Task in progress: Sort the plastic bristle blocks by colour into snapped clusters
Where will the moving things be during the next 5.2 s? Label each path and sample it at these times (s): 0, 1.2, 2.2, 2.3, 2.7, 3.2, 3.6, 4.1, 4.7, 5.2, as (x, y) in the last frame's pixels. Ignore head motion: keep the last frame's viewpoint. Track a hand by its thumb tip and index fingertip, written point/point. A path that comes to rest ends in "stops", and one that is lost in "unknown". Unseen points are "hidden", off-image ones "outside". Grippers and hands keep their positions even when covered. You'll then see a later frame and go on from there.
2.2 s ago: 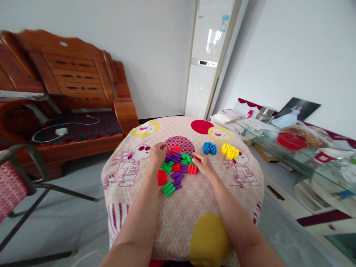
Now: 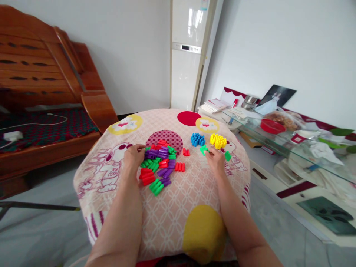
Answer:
green bristle block: (204, 149) (227, 155) hidden hidden hidden hidden hidden hidden hidden hidden
green bristle block: hidden hidden (146, 164) (146, 164) (147, 157) (188, 159) (208, 148) (223, 156) (225, 156) hidden
left hand: (144, 150)/(145, 148) (144, 150)/(145, 147) (147, 148)/(148, 148) (148, 153)/(147, 155) (151, 161)/(149, 156) (191, 155)/(190, 156) (191, 155)/(190, 157) (190, 158)/(190, 158) (181, 152)/(182, 151) (144, 151)/(147, 146)
right hand: (206, 152)/(205, 154) (234, 153)/(231, 156) (195, 162)/(194, 167) (196, 163)/(195, 167) (196, 163)/(194, 166) (192, 164)/(187, 161) (213, 151)/(211, 153) (228, 155)/(226, 157) (226, 152)/(227, 154) (217, 148)/(217, 151)

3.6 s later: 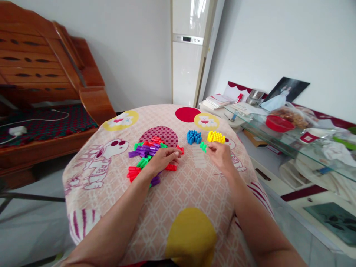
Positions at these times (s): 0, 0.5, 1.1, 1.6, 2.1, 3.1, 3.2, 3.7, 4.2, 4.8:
green bristle block: (203, 147) (220, 155) (222, 155) hidden hidden hidden hidden hidden hidden hidden
green bristle block: (138, 145) (138, 145) (138, 145) (138, 145) (160, 144) (218, 152) (218, 153) (217, 156) hidden hidden
green bristle block: hidden hidden hidden (165, 147) (165, 147) (165, 147) (165, 147) (165, 147) (165, 148) (187, 160)
left hand: (181, 154)/(182, 156) (181, 157)/(183, 156) (172, 150)/(175, 149) (136, 147)/(140, 143) (158, 142)/(158, 142) (181, 153)/(182, 153) (179, 153)/(180, 153) (150, 150)/(155, 148) (163, 151)/(169, 146) (187, 162)/(187, 161)
right hand: (208, 150)/(206, 152) (225, 155)/(224, 157) (223, 151)/(224, 153) (213, 147)/(214, 150) (197, 155)/(195, 153) (220, 152)/(220, 154) (221, 153)/(221, 155) (217, 148)/(217, 149) (210, 150)/(210, 152) (188, 162)/(186, 162)

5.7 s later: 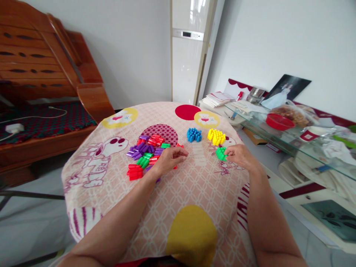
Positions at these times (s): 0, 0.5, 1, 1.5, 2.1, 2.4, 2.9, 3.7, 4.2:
green bristle block: (167, 153) (167, 153) (168, 154) (186, 165) (192, 167) (194, 170) (227, 157) hidden hidden
left hand: (187, 159)/(187, 156) (158, 145)/(163, 142) (167, 156)/(169, 153) (182, 165)/(187, 163) (172, 158)/(179, 153) (167, 153)/(172, 148) (167, 153)/(172, 149) (162, 148)/(167, 142) (167, 147)/(169, 145)
right hand: (227, 158)/(225, 158) (221, 151)/(222, 154) (200, 158)/(199, 160) (190, 166)/(185, 163) (194, 166)/(194, 166) (193, 168)/(194, 169) (228, 155)/(228, 156) (229, 153)/(232, 154) (207, 156)/(209, 160)

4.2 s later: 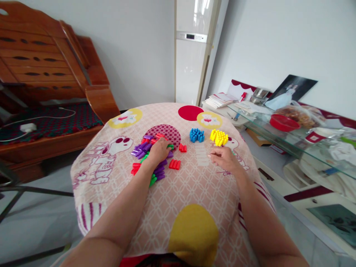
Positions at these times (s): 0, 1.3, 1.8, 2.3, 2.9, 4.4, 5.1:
green bristle block: (170, 147) (218, 153) (216, 155) hidden hidden hidden hidden
green bristle block: (151, 155) (151, 155) (151, 155) (152, 154) (187, 157) hidden hidden
green bristle block: (147, 163) (147, 163) (147, 163) (147, 163) (147, 163) (147, 163) (168, 157)
left hand: (170, 147)/(172, 145) (171, 149)/(174, 146) (145, 156)/(150, 154) (150, 157)/(152, 153) (188, 161)/(185, 156) (152, 151)/(152, 152) (170, 152)/(169, 153)
right hand: (209, 156)/(211, 160) (220, 152)/(222, 154) (216, 149)/(219, 151) (208, 153)/(210, 157) (190, 164)/(190, 167) (236, 145)/(237, 150) (186, 165)/(183, 157)

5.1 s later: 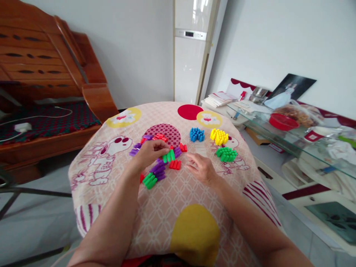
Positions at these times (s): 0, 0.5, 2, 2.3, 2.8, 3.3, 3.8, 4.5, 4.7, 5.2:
green bristle block: (169, 156) (181, 163) (227, 159) hidden hidden hidden hidden hidden hidden hidden
green bristle block: (150, 180) (150, 180) (150, 180) (150, 180) (150, 180) (150, 180) (148, 188) (206, 162) (204, 160) (221, 157)
purple bristle block: (159, 169) (159, 169) (159, 169) (159, 169) (172, 156) (175, 164) stops
left hand: (170, 151)/(169, 152) (185, 155)/(182, 160) (161, 148)/(161, 148) (157, 167)/(158, 161) (170, 161)/(173, 153) (168, 150)/(171, 146) (162, 143)/(163, 140) stops
right hand: (186, 165)/(183, 157) (187, 167)/(183, 165) (231, 159)/(234, 160) (212, 159)/(216, 162) (173, 181)/(168, 173) (157, 190)/(152, 175) (149, 196)/(143, 189) (204, 157)/(205, 161) (205, 159)/(206, 161) (222, 155)/(219, 155)

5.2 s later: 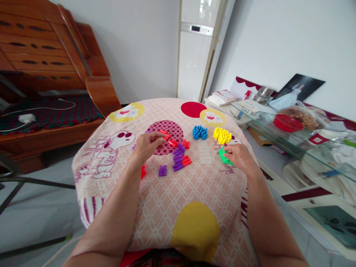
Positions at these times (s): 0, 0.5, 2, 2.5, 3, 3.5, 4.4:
red bristle block: (186, 160) (186, 160) (171, 166) (186, 160) (182, 162) stops
red bristle block: (143, 172) (143, 172) (143, 172) (143, 172) (157, 151) (192, 149) (188, 147)
left hand: (165, 139)/(166, 137) (165, 139)/(166, 137) (153, 137)/(158, 135) (142, 156)/(143, 153) (161, 158)/(163, 150) (194, 155)/(197, 147) (192, 152)/(192, 146)
right hand: (225, 154)/(222, 154) (211, 155)/(209, 158) (175, 168)/(169, 162) (185, 165)/(182, 158) (181, 164)/(180, 157) (196, 149)/(193, 149) (204, 145)/(203, 145)

